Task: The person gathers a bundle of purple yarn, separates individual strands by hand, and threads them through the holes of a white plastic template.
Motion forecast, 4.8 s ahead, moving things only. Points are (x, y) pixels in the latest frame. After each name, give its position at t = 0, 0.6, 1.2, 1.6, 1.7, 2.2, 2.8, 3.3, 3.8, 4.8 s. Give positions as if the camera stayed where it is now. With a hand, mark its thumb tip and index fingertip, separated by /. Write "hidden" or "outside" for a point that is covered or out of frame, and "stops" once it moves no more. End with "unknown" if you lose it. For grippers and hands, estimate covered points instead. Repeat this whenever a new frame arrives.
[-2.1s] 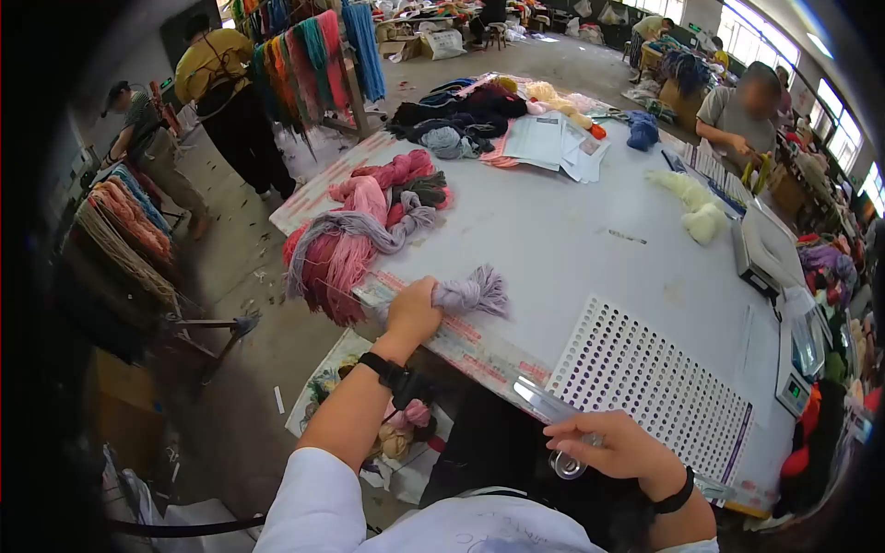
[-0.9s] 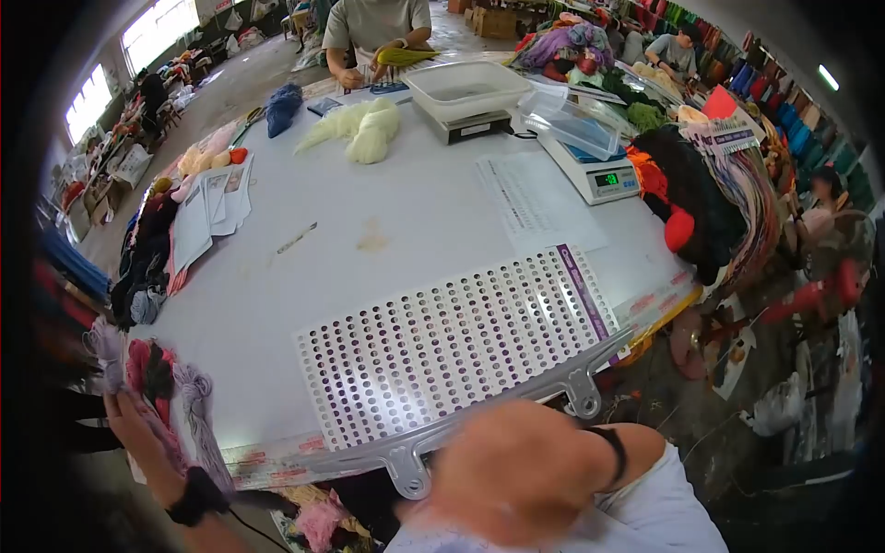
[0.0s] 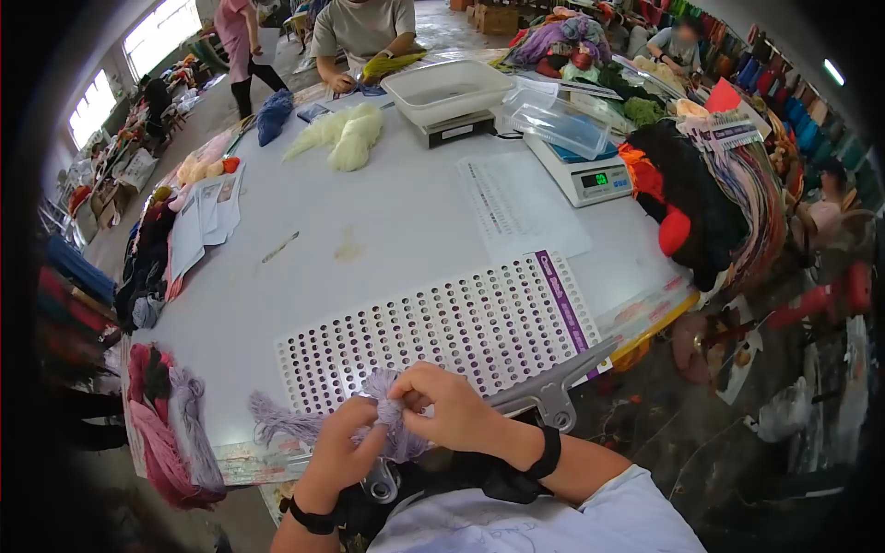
lavender yarn bundle: (371, 415) (373, 410) (368, 384) (371, 382) (356, 386) (297, 402) (281, 373) (225, 400) (264, 409) (239, 426)
knotted lavender yarn skein: (191, 426) (191, 426) (191, 426) (191, 426) (191, 426) (191, 426) (179, 416) (158, 398) (172, 423) (172, 423)
left hand: (380, 425)/(378, 416) (378, 429)/(374, 421) (358, 392)/(354, 378) (371, 400)/(368, 385) (347, 383)/(353, 374) (251, 429)/(272, 429) (195, 434)/(177, 422) (148, 389)/(132, 378) (276, 417)/(303, 411) (267, 414)/(296, 400)
right hand: (406, 410)/(400, 393) (404, 408)/(405, 394) (386, 390)/(391, 388) (393, 375)/(393, 375) (387, 384)/(389, 383) (369, 334)/(370, 340) (461, 219)/(433, 210) (350, 332)/(341, 301) (302, 436)/(306, 422) (288, 436)/(295, 429)

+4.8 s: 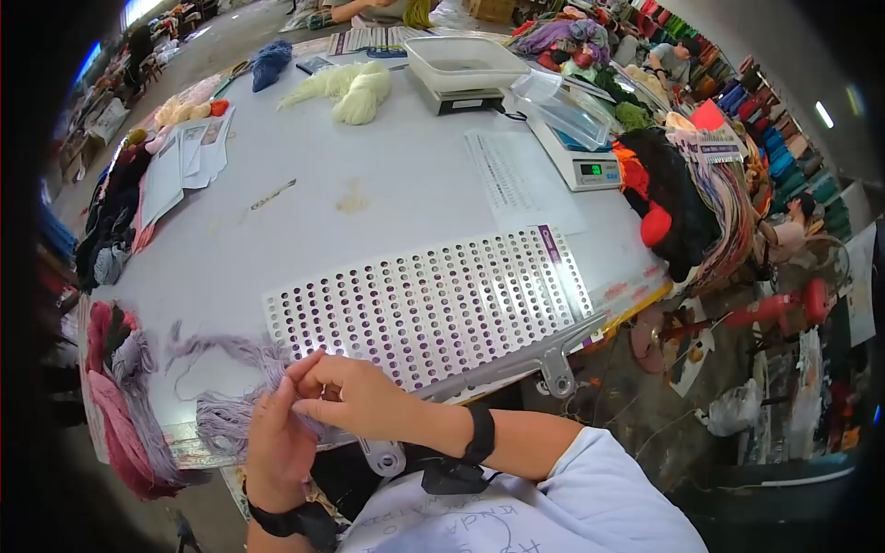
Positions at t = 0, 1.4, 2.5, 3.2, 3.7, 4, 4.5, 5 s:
left hand: (281, 376)/(313, 359) (258, 389)/(285, 367) (262, 404)/(261, 356) (271, 406)/(264, 362) (262, 408)/(259, 359) (260, 408)/(258, 360) (263, 415)/(259, 364) (261, 418)/(260, 366)
right hand: (306, 402)/(310, 394) (299, 418)/(303, 409) (303, 410)/(298, 408) (297, 413)/(301, 409) (297, 413)/(291, 410) (299, 419)/(291, 414) (291, 421)/(292, 417) (293, 425)/(296, 419)

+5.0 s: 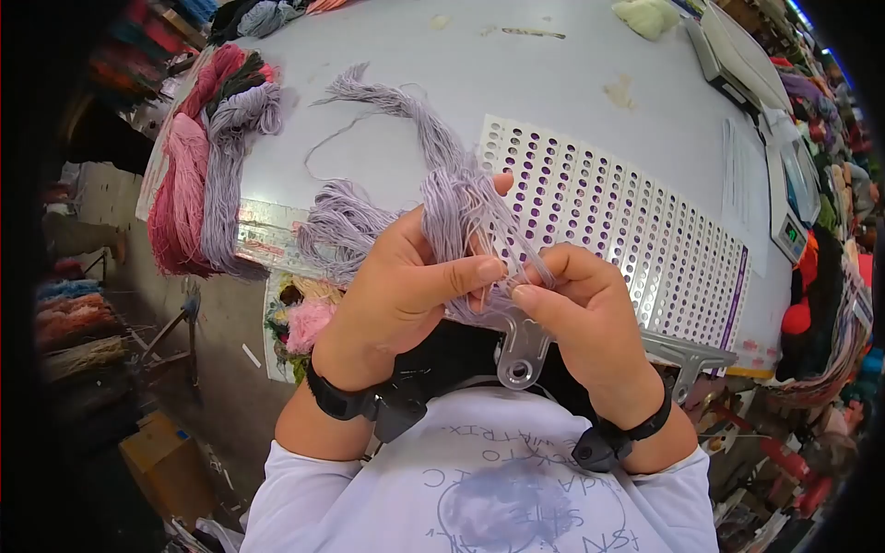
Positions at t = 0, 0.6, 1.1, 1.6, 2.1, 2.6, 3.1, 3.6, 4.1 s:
lavender yarn bundle: (445, 203) (439, 181) (249, 177) (237, 180) (384, 134) (468, 142) (288, 143) (323, 139) (343, 124)
thin bunch of lavender strands: hidden hidden (691, 217) (709, 347) (627, 245) (651, 195) (812, 315) (687, 199) (661, 188)
left hand: (499, 269)/(495, 193) (456, 259)/(515, 196) (95, 145)/(94, 145) (119, 100)/(126, 86) (502, 135)/(519, 54) (525, 152)/(531, 178) (126, 100)/(130, 83) (453, 122)/(457, 121) (496, 123)/(502, 130)
right hand: (515, 298)/(516, 290) (563, 248)/(546, 237) (842, 274)/(838, 264) (867, 359)/(866, 347) (626, 261)/(629, 251) (726, 242)/(705, 256) unknown

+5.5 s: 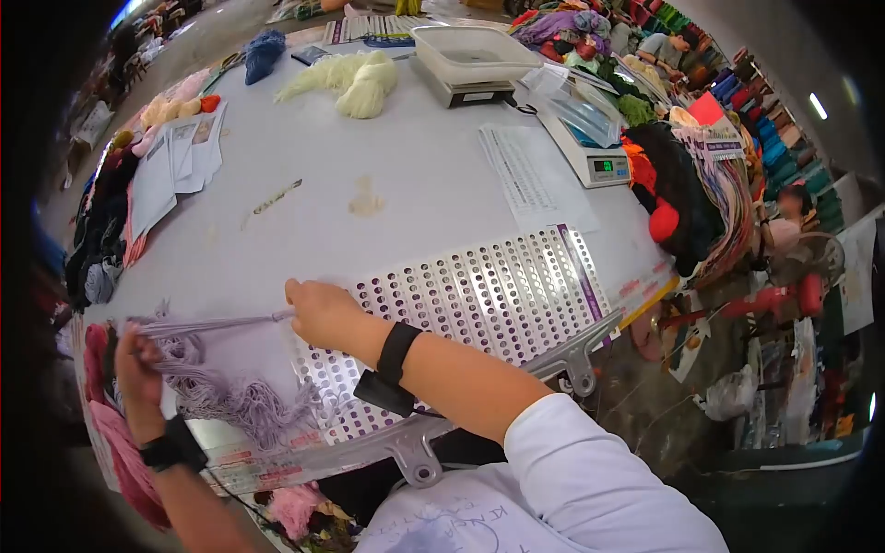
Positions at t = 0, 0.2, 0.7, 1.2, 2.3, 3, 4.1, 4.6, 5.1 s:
lavender yarn bundle: (207, 387) (191, 384) (249, 427) (102, 432) (237, 420) (237, 431) (235, 438) stops
thin bunch of lavender strands: (228, 322) (199, 323) stops
left hand: (131, 327)/(131, 334) (72, 314)/(75, 315) (230, 436)/(251, 441) unknown
right hand: (302, 316)/(298, 300) (301, 315)/(298, 300) (242, 397)/(205, 387) (236, 358)/(218, 315) (299, 422)/(299, 420) (294, 437)/(292, 428) (302, 452)/(296, 447) (291, 455)/(292, 451) (287, 459)/(289, 456)

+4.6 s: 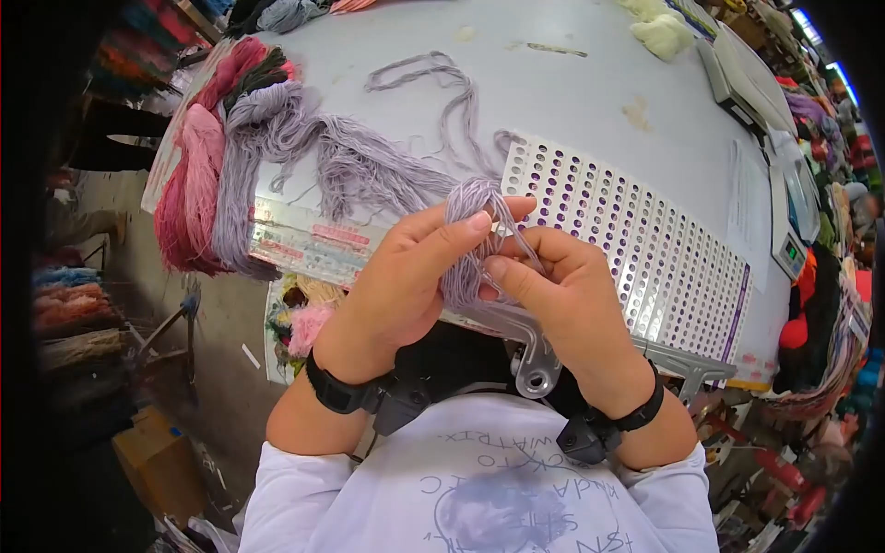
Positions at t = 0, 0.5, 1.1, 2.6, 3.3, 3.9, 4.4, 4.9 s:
lavender yarn bundle: (436, 205) (428, 204) (415, 207) (333, 179) (321, 166) (371, 149) (366, 156) (363, 133)
thin bunch of lavender strands: hidden hidden hidden (659, 221) (685, 223) (699, 224) (688, 222) (565, 152)
left hand: (478, 214)/(517, 207) (464, 215)/(509, 209) (451, 231)/(492, 216) (191, 140)/(200, 142) (328, 27)/(366, 25) (541, 144)/(540, 145) (548, 141)/(544, 147) (463, 62)/(471, 67)
right hand: (495, 268)/(489, 264) (490, 269)/(488, 267) (480, 274)/(480, 274) (801, 285)/(788, 272) (794, 251)/(781, 233) (557, 150)/(556, 158) (572, 168)/(555, 154) (571, 176)/(575, 160)

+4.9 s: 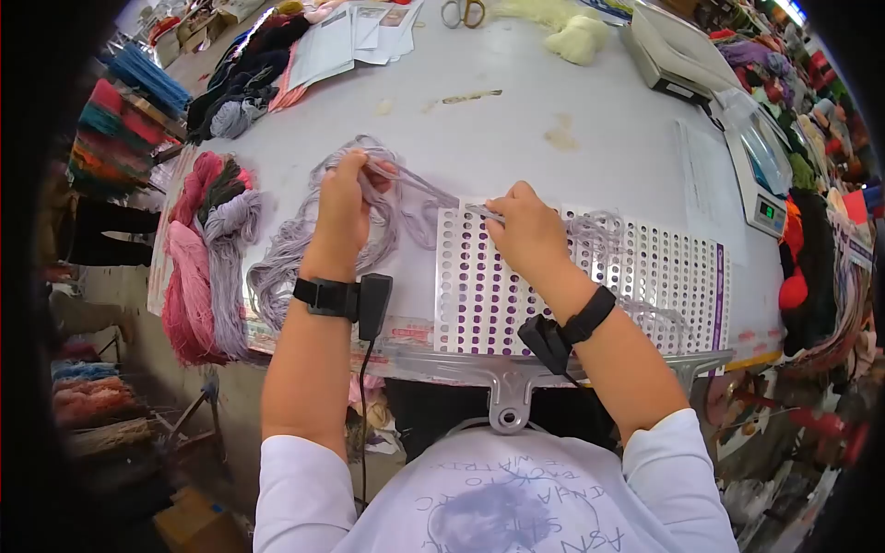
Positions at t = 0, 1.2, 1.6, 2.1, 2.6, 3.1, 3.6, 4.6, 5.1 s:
lavender yarn bundle: (304, 242) (280, 237) (418, 276) (395, 302) (387, 292) (388, 287) (382, 284) (371, 289) (370, 294)
thin bunch of lavender strands: (477, 210) (384, 182) (345, 165) stops
left hand: (369, 155)/(378, 156) (255, 102)/(254, 91) (414, 210)/(485, 215) (417, 274)/(473, 268) (431, 295)/(458, 270) (417, 285)/(461, 259) (400, 277)/(456, 263) (410, 317)/(429, 268) (408, 317)/(419, 260)
right hand: (496, 226)/(498, 209) (488, 217)/(488, 199) (455, 261)/(444, 263) (467, 300)/(452, 297) (474, 323)/(458, 327) (472, 312)/(454, 306) (449, 325)/(450, 324) (465, 299)/(463, 292) (441, 341)/(440, 337)

